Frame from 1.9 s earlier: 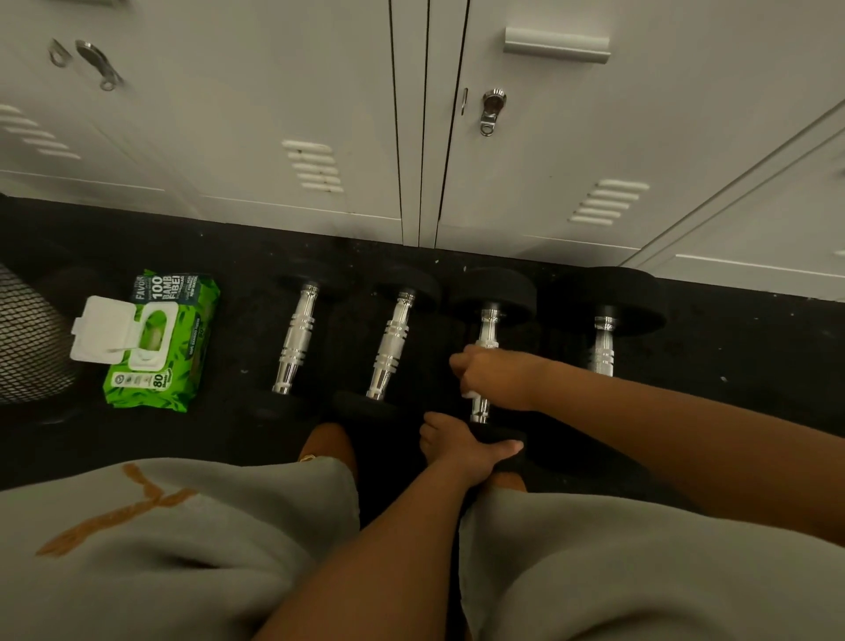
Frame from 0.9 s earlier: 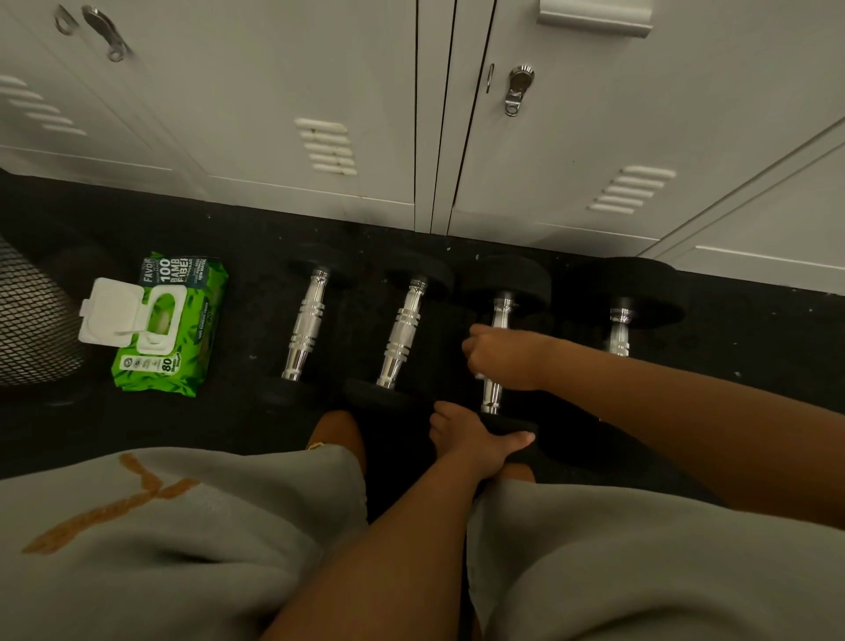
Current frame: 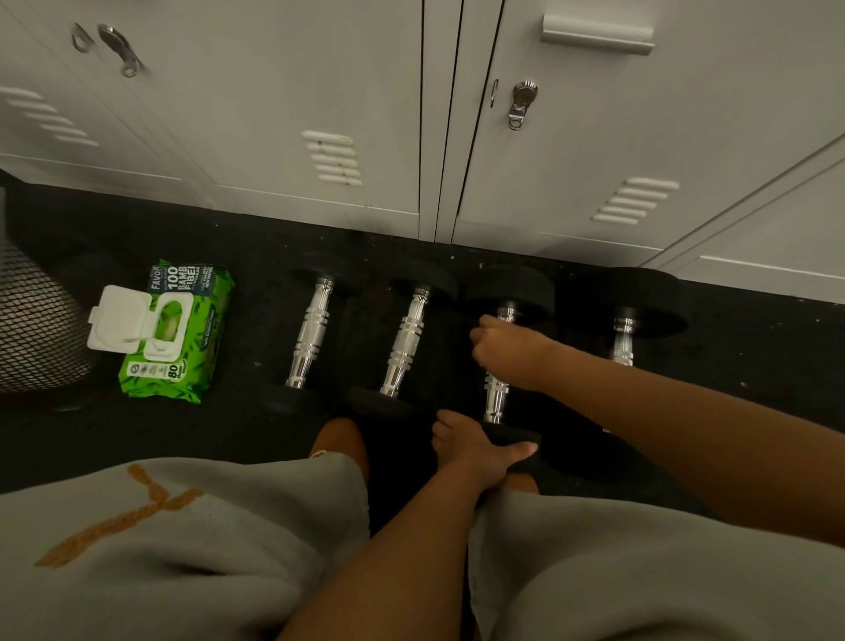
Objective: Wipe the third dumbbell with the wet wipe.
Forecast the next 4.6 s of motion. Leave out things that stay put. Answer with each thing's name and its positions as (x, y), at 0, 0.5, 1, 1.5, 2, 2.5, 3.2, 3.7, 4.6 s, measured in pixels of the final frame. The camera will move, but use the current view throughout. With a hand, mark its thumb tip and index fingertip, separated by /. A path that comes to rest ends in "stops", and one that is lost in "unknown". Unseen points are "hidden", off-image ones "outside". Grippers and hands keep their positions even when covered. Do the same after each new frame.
small folded white wet wipe: hidden hidden hidden (488, 328) (488, 329) (491, 328) (485, 357) (486, 358) (484, 380)
right hand: (484, 356)/(481, 351) (491, 338)/(478, 322) (490, 335)/(479, 327) (506, 345)/(480, 315) (505, 349)/(479, 319) (509, 339)/(480, 316) (506, 365)/(478, 349) (512, 366)/(481, 352) (498, 380)/(466, 371)

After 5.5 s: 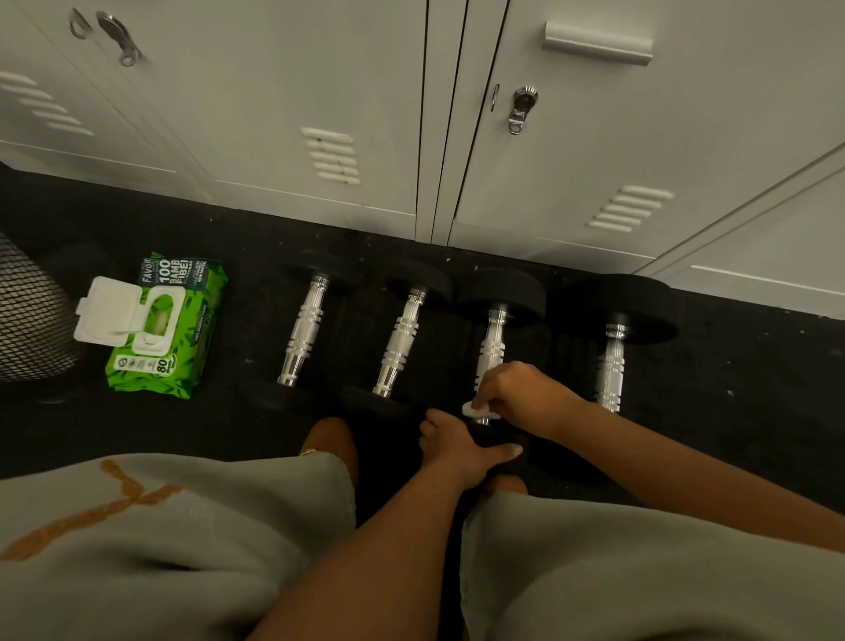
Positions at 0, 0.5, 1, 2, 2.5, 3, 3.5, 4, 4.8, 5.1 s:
small folded white wet wipe: (475, 410) (473, 397) (482, 346) (494, 320) (492, 334) (488, 346) (487, 352) (486, 345) (484, 359) (481, 373)
right hand: (482, 401)/(469, 399) (480, 396)/(464, 388) (498, 351)/(472, 331) (506, 343)/(498, 316) (498, 352)/(494, 331) (506, 361)/(490, 339) (501, 372)/(492, 353) (496, 352)/(488, 337) (493, 364)/(485, 352) (485, 379)/(483, 370)

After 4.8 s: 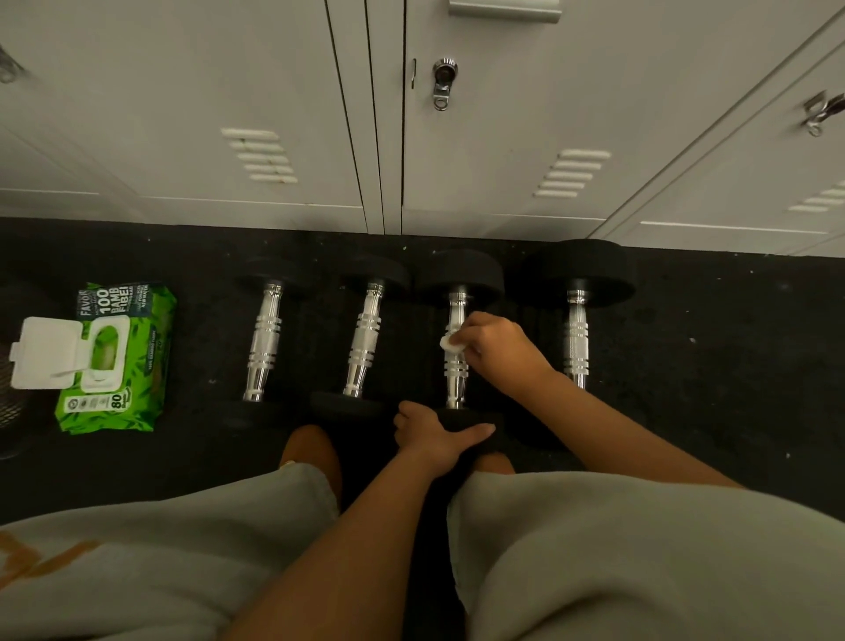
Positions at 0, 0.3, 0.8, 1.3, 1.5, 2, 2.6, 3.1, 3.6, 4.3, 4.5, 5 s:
small folded white wet wipe: (450, 344) (449, 358) (450, 392) (450, 399) (448, 391) (448, 394) (447, 396) (451, 341) (449, 340) (458, 313) (462, 306) (462, 316)
right hand: (459, 348)/(451, 336) (453, 364)/(451, 354) (459, 391)/(448, 382) (460, 395)/(451, 387) (457, 390)/(448, 385) (456, 393)/(447, 386) (455, 395)/(447, 386) (462, 347)/(454, 333) (462, 344)/(452, 330) (466, 326)/(461, 314) (469, 311)/(464, 302) (476, 323)/(470, 330)

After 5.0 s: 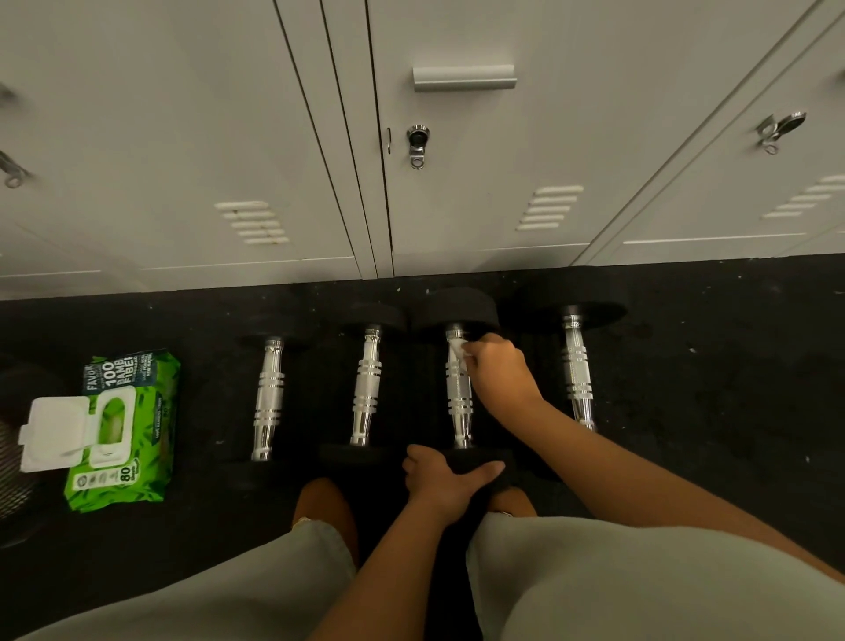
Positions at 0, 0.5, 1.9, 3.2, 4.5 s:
small folded white wet wipe: (461, 352) (467, 346) (469, 376) (472, 399) (474, 433)
right hand: (475, 358)/(470, 365) (484, 348)/(471, 353) (485, 370)/(485, 392) (486, 390)/(486, 412) (477, 422)/(486, 428)

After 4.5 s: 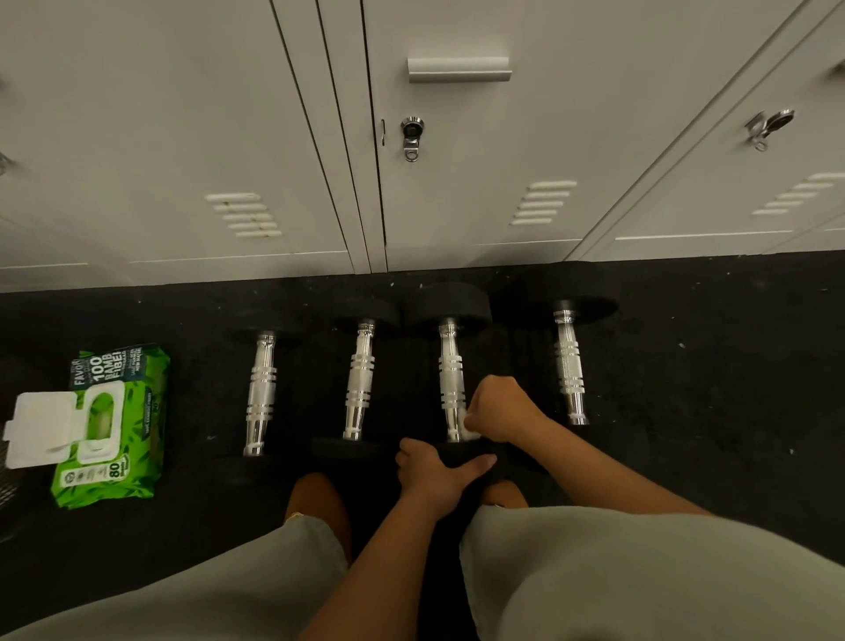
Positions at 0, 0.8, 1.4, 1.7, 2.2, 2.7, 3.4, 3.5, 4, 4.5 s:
small folded white wet wipe: (467, 427) (465, 388) (459, 344) (465, 343) (467, 342) (468, 363) (471, 375) (468, 366) (472, 405) (473, 416)
right hand: (471, 417)/(480, 423) (475, 380)/(474, 392) (463, 336)/(464, 359) (475, 339)/(471, 338) (472, 339)/(471, 334) (472, 360)/(466, 358) (470, 368)/(464, 369) (470, 361)/(462, 362) (470, 398)/(464, 405) (473, 412)/(469, 411)

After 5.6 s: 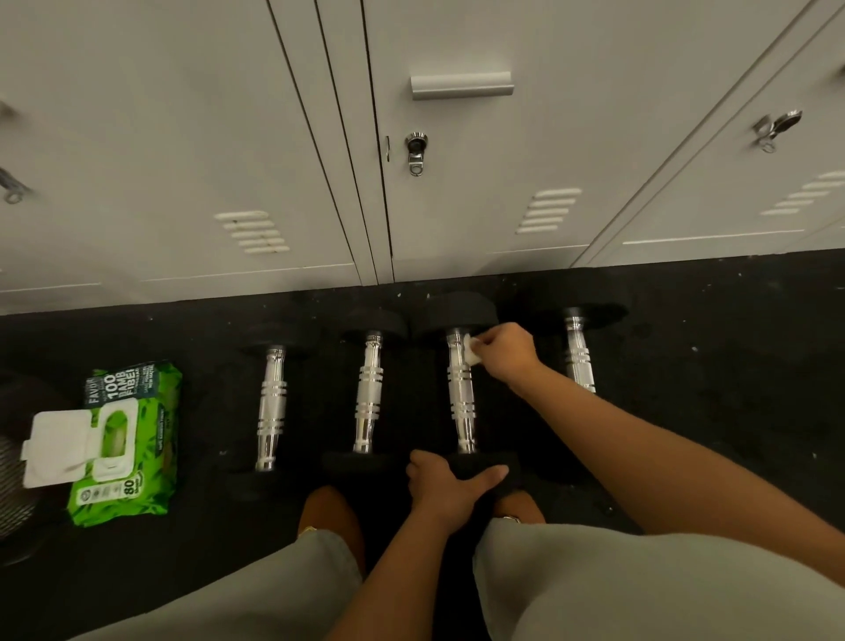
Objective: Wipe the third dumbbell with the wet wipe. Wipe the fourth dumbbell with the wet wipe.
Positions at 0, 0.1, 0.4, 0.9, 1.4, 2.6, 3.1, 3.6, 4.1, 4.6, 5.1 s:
small folded white wet wipe: (471, 349) (469, 353) (464, 358) (454, 357) (463, 443) (577, 384) (586, 414) (582, 428) (572, 429) (579, 427) (572, 413)
left hand: (503, 466)/(428, 447) (501, 466)/(427, 448) (502, 466)/(428, 447) (502, 465)/(428, 447) (507, 466)/(425, 446) (569, 380)/(564, 375) (620, 443)/(527, 405) (625, 455)/(536, 416) stops
right hand: (478, 341)/(477, 342) (476, 344)/(473, 346) (472, 356)/(462, 352) (469, 365)/(445, 341) (476, 439)/(459, 434) (570, 403)/(580, 359) (592, 402)/(568, 401) (569, 424)/(576, 416) (557, 421)/(564, 415) (570, 418)/(573, 416) (563, 408)/(564, 402)

